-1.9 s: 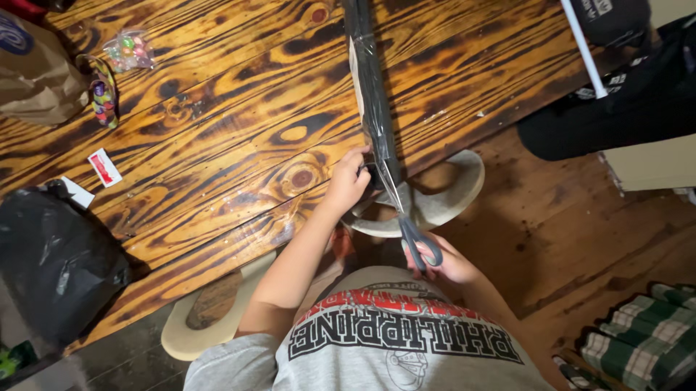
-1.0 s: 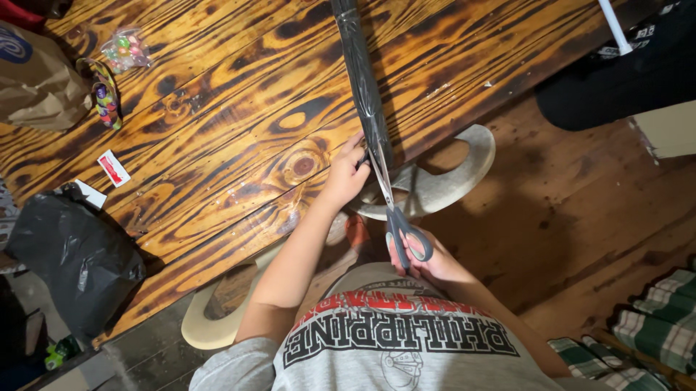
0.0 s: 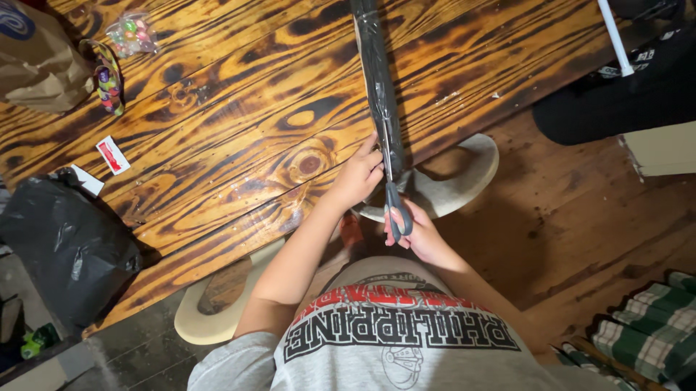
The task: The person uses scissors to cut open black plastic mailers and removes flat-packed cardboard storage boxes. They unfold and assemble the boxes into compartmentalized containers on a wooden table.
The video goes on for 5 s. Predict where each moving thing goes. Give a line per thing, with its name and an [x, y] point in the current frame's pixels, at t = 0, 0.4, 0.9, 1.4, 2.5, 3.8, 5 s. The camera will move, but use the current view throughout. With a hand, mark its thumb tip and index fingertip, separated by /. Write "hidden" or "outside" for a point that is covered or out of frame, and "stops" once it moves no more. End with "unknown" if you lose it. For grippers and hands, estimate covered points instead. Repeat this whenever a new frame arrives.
gray-handled scissors: [393, 193] [390, 185] [389, 183] [401, 176] [416, 107] [415, 84] [433, 77]
long black plastic mailer: [377, 85] [377, 84] [377, 83] [377, 81] [386, 55] [399, 60] [400, 68]
left hand: [380, 169]/[385, 162] [381, 168]/[386, 162] [379, 170]/[383, 167] [373, 165]/[366, 155] [379, 91]/[379, 77] [395, 99]/[392, 105] [373, 46]/[362, 50]
right hand: [395, 210]/[389, 216] [395, 203]/[384, 210] [392, 202]/[387, 208] [415, 189]/[403, 203] [438, 107]/[421, 139] [428, 92]/[411, 114] [445, 86]/[425, 114]

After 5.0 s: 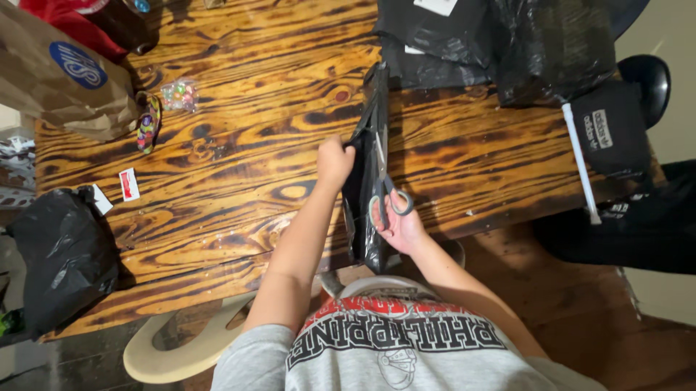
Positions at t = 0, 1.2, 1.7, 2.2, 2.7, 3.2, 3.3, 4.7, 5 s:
gray-handled scissors: [384, 182] [367, 134] [362, 123] [368, 118] [422, 151] [424, 162] stops
long black plastic mailer: [371, 165] [356, 176] [355, 175] [355, 174] [362, 173] [367, 178] [367, 168] [358, 173] [333, 180]
left hand: [350, 144]/[342, 145] [352, 142]/[349, 143] [353, 143]/[348, 145] [352, 142]/[349, 141] [350, 144]/[344, 146] [333, 159]/[303, 142] [351, 180]/[317, 148] [315, 214]/[310, 212] [274, 232]/[275, 235]
right hand: [396, 190]/[378, 209] [378, 139]/[364, 159] [367, 128]/[363, 143] [373, 127]/[373, 140] [407, 172]/[426, 158] [388, 175]/[391, 144] [388, 173]/[390, 144] [321, 194]/[328, 199] [411, 178]/[424, 173]

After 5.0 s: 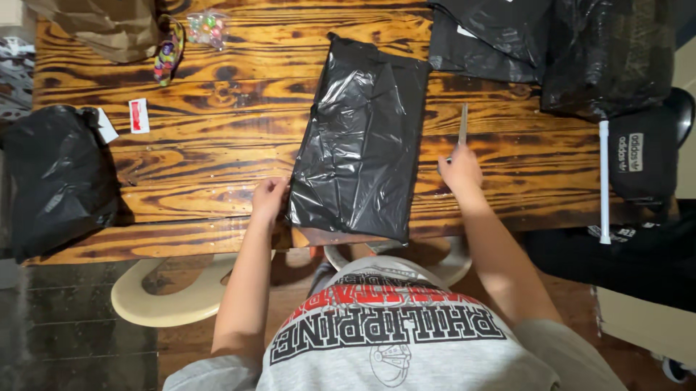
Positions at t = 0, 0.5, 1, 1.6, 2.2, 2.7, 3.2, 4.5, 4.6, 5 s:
gray-handled scissors: [462, 141] [461, 167] [359, 264] [321, 236] [414, 251] [422, 253] [396, 253] [323, 255] [318, 246] [311, 238]
long black plastic mailer: [359, 141] [367, 136] [358, 129] [368, 131] [362, 127] [358, 127] [346, 126] [365, 138] stops
left hand: [288, 180]/[288, 184] [302, 203]/[303, 205] [296, 200]/[297, 203] [293, 199]/[296, 207] [317, 214]/[328, 224] [348, 207]/[354, 222] [332, 209]/[331, 224] [311, 199]/[308, 198] [308, 201]/[305, 199] [305, 206]/[304, 208]
right hand: [439, 157]/[454, 155] [456, 173]/[459, 181] [380, 272]/[369, 283] [345, 243]/[338, 255] [438, 262]/[435, 268] [446, 276]/[440, 272] [419, 263]/[418, 269] [330, 273]/[320, 272] [328, 261]/[314, 264] [313, 254]/[309, 260]

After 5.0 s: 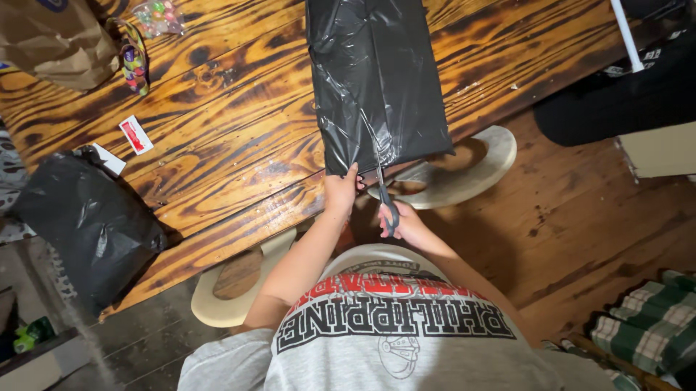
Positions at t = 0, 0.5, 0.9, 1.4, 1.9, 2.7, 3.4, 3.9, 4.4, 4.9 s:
gray-handled scissors: [383, 190] [378, 172] [371, 159] [366, 111] [362, 71] outside [471, 41] stops
long black plastic mailer: [376, 78] [375, 77] [372, 73] [373, 71] [376, 69] [391, 85] [397, 62] [393, 63] [387, 47] [400, 66]
black plastic strip: hidden hidden hidden hidden hidden [308, 85] [286, 94] stops
flat-packed beige storage box: hidden hidden hidden hidden hidden hidden [383, 98] [383, 98] [371, 57] [402, 68]
left hand: [355, 166]/[355, 170] [354, 169]/[353, 172] [352, 173]/[352, 177] [353, 174]/[354, 180] [356, 182]/[357, 185] [308, 190]/[319, 195] [408, 153]/[409, 143] [410, 171]/[411, 159] [396, 182]/[378, 168] [334, 162]/[310, 142]
right hand: [384, 207]/[382, 216] [382, 178]/[378, 194] [372, 159]/[371, 175] [365, 118]/[373, 137] [354, 68]/[359, 88] [342, 10]/[346, 31] [380, 122]/[373, 120] [400, 136]/[382, 142] [392, 122]/[373, 115] [363, 130]/[351, 124]

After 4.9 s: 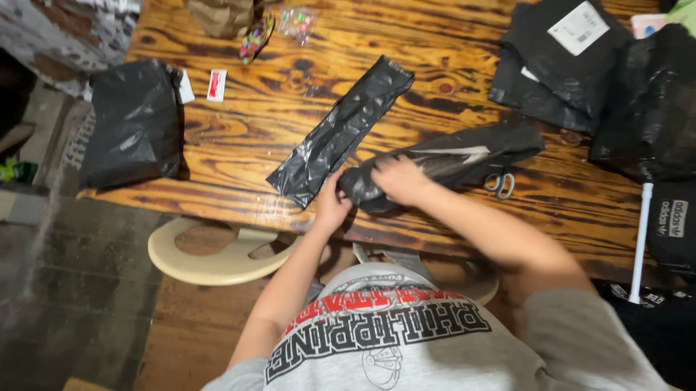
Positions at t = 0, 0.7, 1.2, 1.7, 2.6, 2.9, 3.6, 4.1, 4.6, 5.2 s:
long black plastic mailer: [444, 163] [424, 167] [359, 161] [360, 204] [323, 213] [380, 161] [325, 171] [300, 154] [260, 174] [288, 164]
black plastic strip: [341, 130] [341, 130] [341, 130] [341, 130] [341, 130] [334, 127] [266, 173] [259, 143] [219, 177] hidden
flat-packed beige storage box: [446, 160] [448, 163] [579, 64] [483, 114] [481, 151] stops
left hand: [348, 198]/[341, 170] [343, 203]/[339, 181] [314, 209]/[317, 206] [292, 249]/[293, 242] [321, 213]/[321, 197] [294, 191]/[295, 159] [243, 196]/[247, 151] [270, 143]/[275, 140] [237, 150]/[267, 143] [222, 118]/[234, 118]
right hand: [388, 188]/[382, 177] [406, 191]/[405, 177] [593, 92]/[613, 56] [500, 108]/[499, 97] [322, 215]/[319, 172] [388, 156]/[389, 136] [326, 151]/[330, 146] [283, 152]/[319, 119] [242, 189]/[240, 171] [275, 159]/[271, 156]

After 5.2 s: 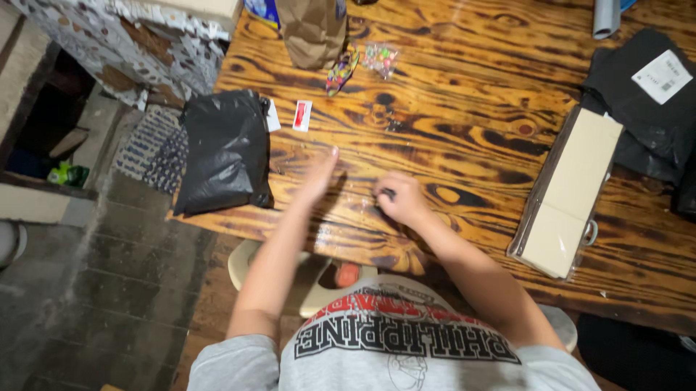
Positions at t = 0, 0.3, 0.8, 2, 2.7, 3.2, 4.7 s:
long black plastic mailer: [386, 197] [398, 205] hidden [393, 218] hidden hidden hidden
flat-packed beige storage box: [568, 192] [568, 192] [568, 192] [568, 192] [568, 192] [568, 192] [484, 198]
stuffed black plastic bag: [225, 151] [224, 150] [292, 182] [351, 179] [360, 184] [301, 183] [286, 174]
left hand: [326, 148]/[331, 148] [258, 163]/[222, 132] [316, 226]/[285, 201] [341, 198]/[329, 149] [347, 215]/[333, 164] [272, 184]/[249, 146] [506, 227]/[485, 197]
right hand: [380, 192]/[376, 189] [391, 192]/[389, 196] [323, 192]/[320, 176] [396, 179]/[392, 195] [334, 197]/[330, 193] [337, 186]/[313, 175] [506, 277]/[504, 246]

